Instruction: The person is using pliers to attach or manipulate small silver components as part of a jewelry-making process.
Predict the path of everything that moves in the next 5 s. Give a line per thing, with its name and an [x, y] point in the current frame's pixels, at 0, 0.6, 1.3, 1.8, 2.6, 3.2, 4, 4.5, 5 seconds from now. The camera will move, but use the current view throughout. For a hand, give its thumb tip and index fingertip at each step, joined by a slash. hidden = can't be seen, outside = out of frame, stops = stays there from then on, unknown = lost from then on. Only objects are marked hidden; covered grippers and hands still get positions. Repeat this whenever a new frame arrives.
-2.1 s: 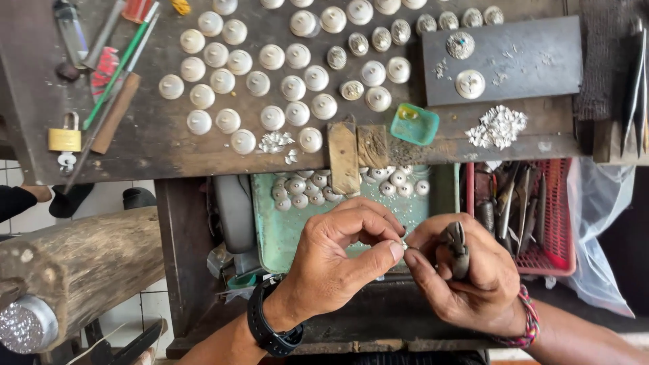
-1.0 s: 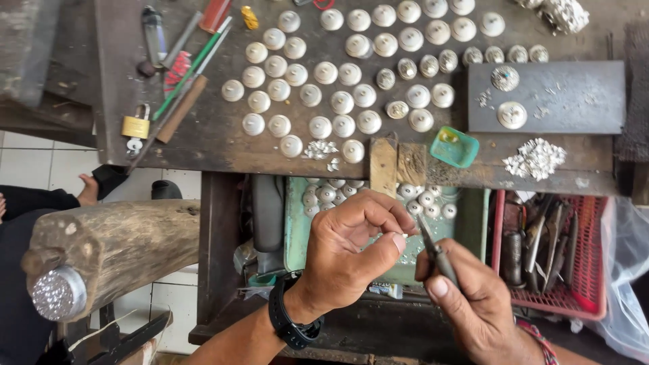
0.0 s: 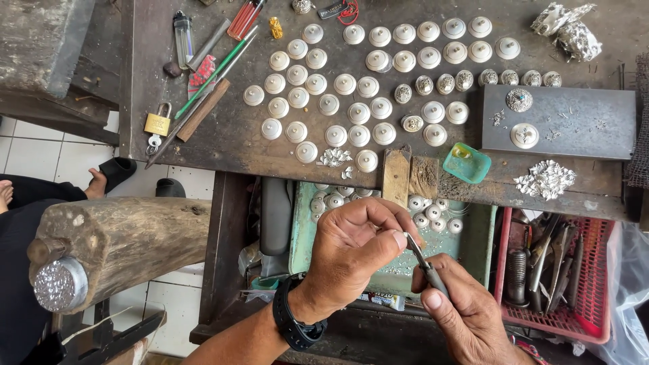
grey metal pliers: [428, 270] [439, 267] [507, 274] [496, 272] [429, 270] [470, 271] [524, 249] [638, 184] [569, 221]
tiny silver leaf piece: [405, 234] [409, 234] [454, 271] [437, 266] [406, 235] [421, 250] hidden hidden hidden
left hand: [405, 236]/[398, 242] [409, 236]/[406, 242] [450, 269]/[448, 268] [433, 260]/[431, 264] [404, 234]/[398, 240] [418, 247]/[420, 254] [448, 269]/[454, 259] [437, 276]/[437, 270] [441, 277]/[424, 274]
right hand: [431, 292]/[414, 295] [437, 290]/[432, 294] [463, 278]/[491, 298] [455, 289]/[479, 308] [432, 295]/[414, 295] [451, 288]/[451, 292] [503, 243]/[524, 277] [600, 204]/[597, 208] [533, 225]/[551, 245]

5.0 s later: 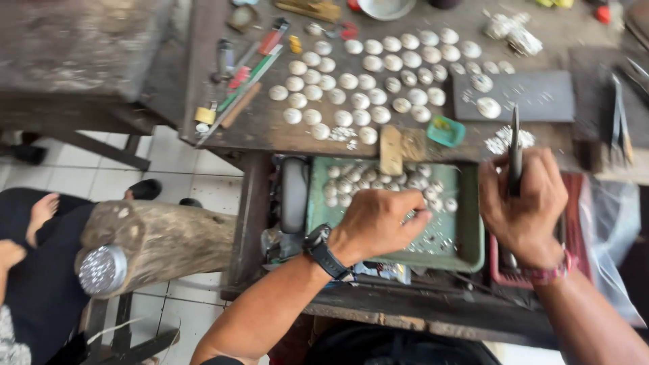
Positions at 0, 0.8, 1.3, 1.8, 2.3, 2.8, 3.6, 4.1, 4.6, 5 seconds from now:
grey metal pliers: [515, 152] [466, 173] [458, 178] [469, 186] [452, 189] [432, 210] [465, 163] [419, 173] [400, 191] [402, 192]
tiny silver leaf piece: hidden hidden hidden hidden [412, 179] [425, 180] [420, 186] [385, 160] [379, 163] [380, 165]
left hand: [427, 213]/[414, 213] [341, 139]/[347, 130] [338, 136]/[351, 126] [402, 182]/[408, 173] [406, 174]/[404, 167] [421, 184]/[403, 176] [415, 183]/[418, 187] [381, 165]/[378, 165] [370, 154]/[365, 155] [371, 158]/[365, 158]
right hand: [491, 160]/[506, 174] [448, 176]/[468, 195] [441, 179]/[464, 191] [434, 183]/[448, 186] [415, 185]/[420, 186] [436, 191]/[446, 199] [427, 194]/[457, 196] [418, 181]/[425, 210] [402, 198]/[396, 218] [402, 199]/[399, 220]

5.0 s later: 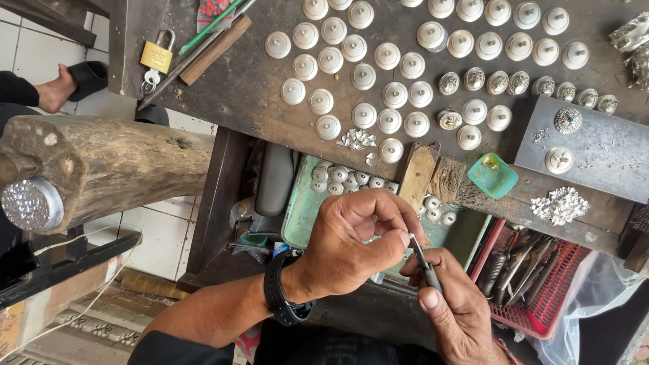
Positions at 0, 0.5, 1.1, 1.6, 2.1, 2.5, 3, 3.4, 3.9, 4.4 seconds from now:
grey metal pliers: [426, 268] [427, 266] [459, 278] [492, 300] [488, 299] [442, 269] [433, 263] [433, 264] [445, 265] [504, 301]
tiny silver leaf piece: [411, 235] [410, 233] [422, 245] [444, 270] [449, 271] [427, 240] [416, 230] [415, 230] [424, 236] [453, 278]
left hand: [405, 237]/[399, 242] [405, 234]/[399, 241] [416, 247]/[413, 253] [439, 270]/[437, 278] [441, 267]/[444, 273] [420, 239]/[418, 243] [414, 231]/[411, 236] [416, 232]/[410, 236] [421, 236]/[418, 240] [450, 277]/[446, 279]
right hand: [428, 294]/[411, 294] [425, 289]/[413, 290] [446, 292]/[437, 291] [446, 277]/[483, 297] [445, 278]/[477, 297] [450, 295]/[424, 296] [441, 289]/[414, 280] [439, 289]/[425, 294] [447, 290]/[439, 293] [455, 286]/[488, 289]

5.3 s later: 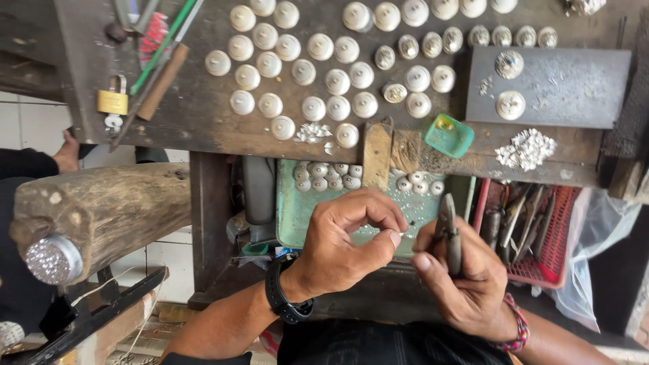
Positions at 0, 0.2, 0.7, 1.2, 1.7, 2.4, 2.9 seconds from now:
grey metal pliers: [450, 233] [406, 243] [391, 238] [393, 240] [394, 239] [478, 256] [468, 248]
tiny silver leaf piece: [401, 235] [377, 217] [370, 210] [369, 211] [368, 210] [414, 240] [423, 245]
left hand: [397, 233]/[394, 239] [374, 220]/[372, 223] [364, 209]/[357, 216] [363, 211]/[356, 219] [363, 211]/[356, 219] [410, 241]/[408, 243] [417, 243]/[416, 242]
right hand: [421, 257]/[439, 274] [409, 269]/[410, 283] [397, 266]/[387, 272] [397, 264]/[387, 268] [396, 263]/[387, 267] [428, 252]/[460, 270] [430, 250]/[458, 264]

